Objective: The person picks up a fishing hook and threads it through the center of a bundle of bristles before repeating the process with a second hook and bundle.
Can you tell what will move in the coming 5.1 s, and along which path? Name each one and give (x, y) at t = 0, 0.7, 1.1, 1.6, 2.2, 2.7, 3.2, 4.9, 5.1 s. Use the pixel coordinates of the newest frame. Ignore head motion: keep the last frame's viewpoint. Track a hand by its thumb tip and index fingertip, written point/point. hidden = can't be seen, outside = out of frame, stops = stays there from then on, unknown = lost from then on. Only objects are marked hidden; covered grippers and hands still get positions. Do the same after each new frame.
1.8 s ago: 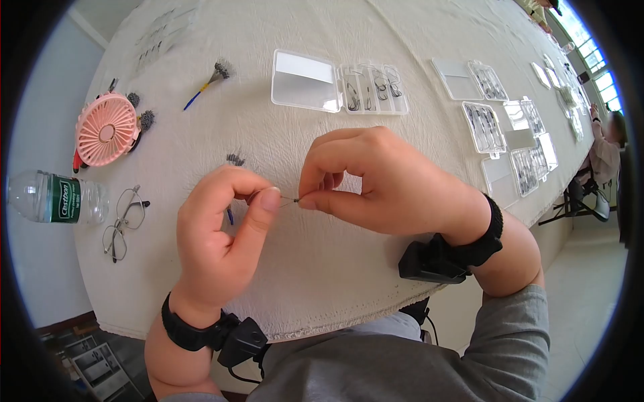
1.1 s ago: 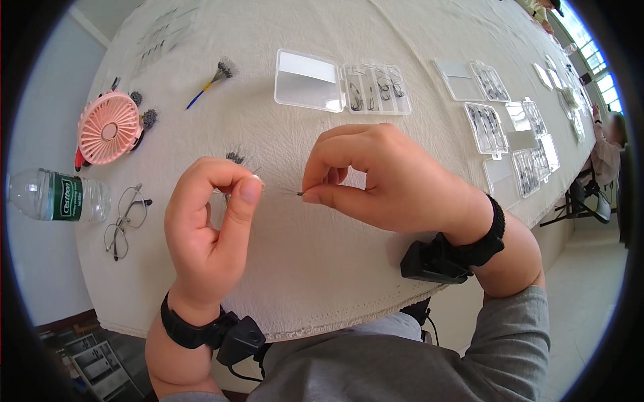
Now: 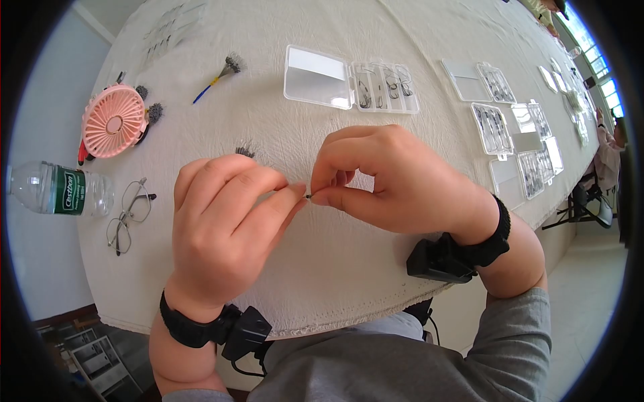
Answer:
small fishing hook with thin line: (308, 196) (308, 198) (312, 183) (312, 187) (317, 156) (323, 142) (319, 158) (318, 168) (318, 169)
bristle bundle with blue stem: (245, 152) (245, 152) (245, 152) (245, 152) (245, 152) (245, 152) (245, 152) (228, 184) (228, 184)
left hand: (286, 205)/(291, 188) (277, 207)/(284, 196) (272, 196)/(268, 186) (272, 191)/(258, 189) (182, 155)/(195, 155) (212, 164)/(200, 170) (233, 177)/(214, 169) (239, 192)/(222, 181) (238, 194)/(224, 181)

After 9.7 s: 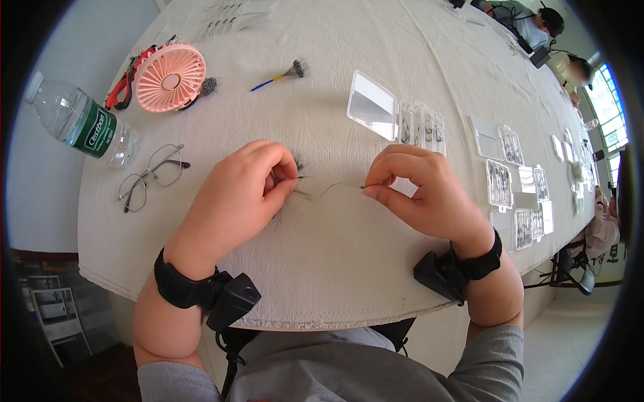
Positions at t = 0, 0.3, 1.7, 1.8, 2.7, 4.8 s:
small fishing hook with thin line: (362, 187) (361, 187) (361, 188) (361, 188) (370, 176) (357, 173)
bristle bundle with blue stem: (297, 172) (297, 172) (299, 169) (299, 169) (306, 180) (307, 185)
left hand: (286, 185)/(283, 175) (286, 186)/(283, 176) (295, 183)/(288, 176) (293, 181)/(287, 173) (308, 175)/(298, 174) (308, 184)/(304, 175)

